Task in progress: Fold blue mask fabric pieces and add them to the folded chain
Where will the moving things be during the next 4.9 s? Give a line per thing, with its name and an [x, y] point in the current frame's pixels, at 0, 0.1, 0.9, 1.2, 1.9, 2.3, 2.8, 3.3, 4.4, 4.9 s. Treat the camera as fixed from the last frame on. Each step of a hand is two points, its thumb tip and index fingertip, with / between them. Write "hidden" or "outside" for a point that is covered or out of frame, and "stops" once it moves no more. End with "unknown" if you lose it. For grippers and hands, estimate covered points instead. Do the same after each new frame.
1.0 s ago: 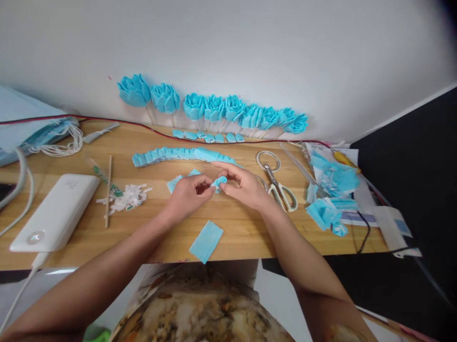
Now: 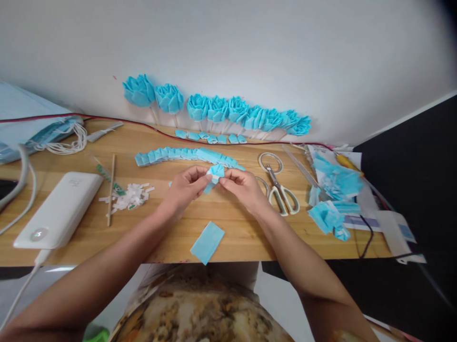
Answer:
small folded blue fabric petal: [216, 173] [218, 170] [216, 174] [216, 174] [221, 169] [218, 169] [217, 173] [218, 180] [275, 168] [264, 163]
left hand: [214, 175]/[210, 177] [209, 172]/[206, 171] [210, 181]/[213, 182] [209, 181]/[211, 183] [122, 180]/[126, 182] [133, 181]/[136, 174] [217, 180]/[208, 186] [215, 188]/[209, 191] [206, 165]/[210, 166] [235, 167]/[225, 168]
right hand: [219, 179]/[223, 186] [221, 177]/[227, 184] [219, 182]/[221, 189] [218, 182]/[221, 188] [223, 174]/[228, 180] [221, 176]/[224, 180] [220, 179]/[222, 186] [227, 176]/[221, 162] [286, 165]/[285, 153] [270, 160]/[265, 148]

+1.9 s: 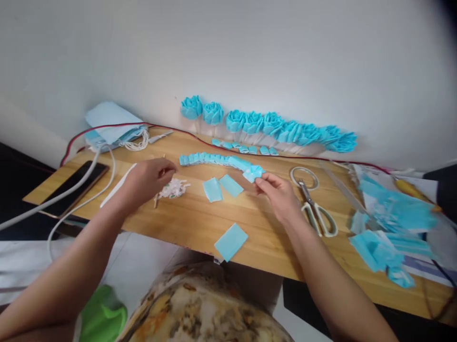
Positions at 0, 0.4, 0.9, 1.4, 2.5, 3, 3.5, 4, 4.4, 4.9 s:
small folded blue fabric petal: [253, 174] [251, 174] [249, 177] [250, 184] [310, 181] [297, 175] [279, 177] [276, 172] [273, 175] [272, 176]
left hand: [174, 172]/[175, 174] [181, 174]/[182, 169] [249, 183]/[239, 188] [245, 191]/[238, 193] [239, 169]/[242, 172] [265, 177]/[254, 176] [256, 176]/[256, 178] [256, 173]/[257, 175] [258, 175]/[255, 178] [256, 176]/[253, 179]
right hand: [254, 179]/[258, 186] [252, 180]/[254, 186] [251, 183]/[252, 190] [258, 182]/[253, 169] [323, 179]/[322, 168] [304, 173]/[299, 161] [286, 176]/[283, 167] [284, 168]/[282, 162] [280, 173]/[278, 166] [280, 176]/[276, 168]

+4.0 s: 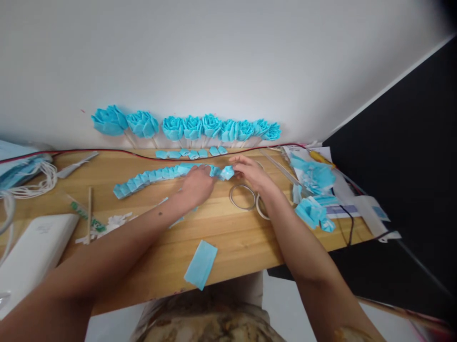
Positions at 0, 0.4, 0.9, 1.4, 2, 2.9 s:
right hand: [233, 168]/[230, 161] [232, 172]/[229, 165] [233, 174]/[228, 167] [232, 174]/[226, 173] [233, 173]/[225, 173] [244, 167]/[232, 163]

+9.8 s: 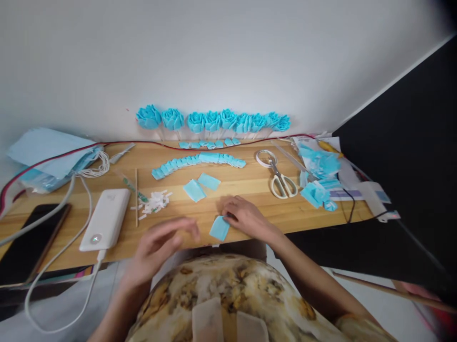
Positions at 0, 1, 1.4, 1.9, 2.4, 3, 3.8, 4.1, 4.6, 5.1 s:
blue mask fabric rectangle with white back: [220, 228] [212, 179] [210, 182] [216, 178] [217, 173] [216, 172] [217, 173] [216, 173] [222, 168] [211, 173]
right hand: [227, 216]/[225, 215] [218, 176]/[212, 167] [216, 179]/[210, 168] [234, 157]/[218, 158] [222, 170]/[217, 166] [221, 170]/[219, 166] [222, 169]/[220, 166] [224, 166]/[220, 167] [226, 166]/[225, 169] [220, 179]/[212, 174]

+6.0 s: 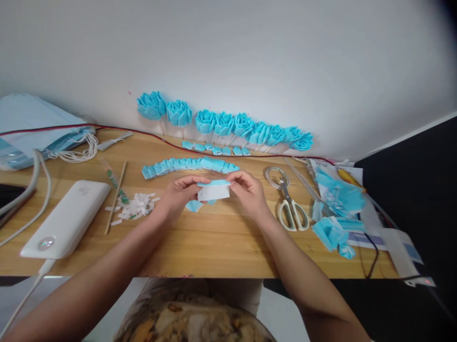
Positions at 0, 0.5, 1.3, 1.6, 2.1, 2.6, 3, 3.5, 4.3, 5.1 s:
blue mask fabric rectangle with white back: [214, 191] [214, 193] [214, 193] [215, 190] [206, 195] [205, 184] [217, 199] [212, 188] hidden [232, 207]
left hand: [206, 187]/[208, 184] [206, 189]/[212, 186] [209, 186]/[206, 189] [208, 184]/[202, 191] [214, 193]/[215, 192] [201, 176]/[196, 179] [215, 192]/[210, 195] [210, 185]/[203, 189] [191, 170]/[189, 163] [207, 255]/[218, 262]
right hand: [229, 181]/[227, 181] [224, 183]/[221, 181] [221, 188]/[222, 189] [227, 183]/[228, 185] [222, 192]/[219, 194] [222, 197]/[217, 177] [218, 192]/[216, 171] [225, 185]/[220, 167] [252, 197]/[237, 186] [250, 198]/[236, 197]

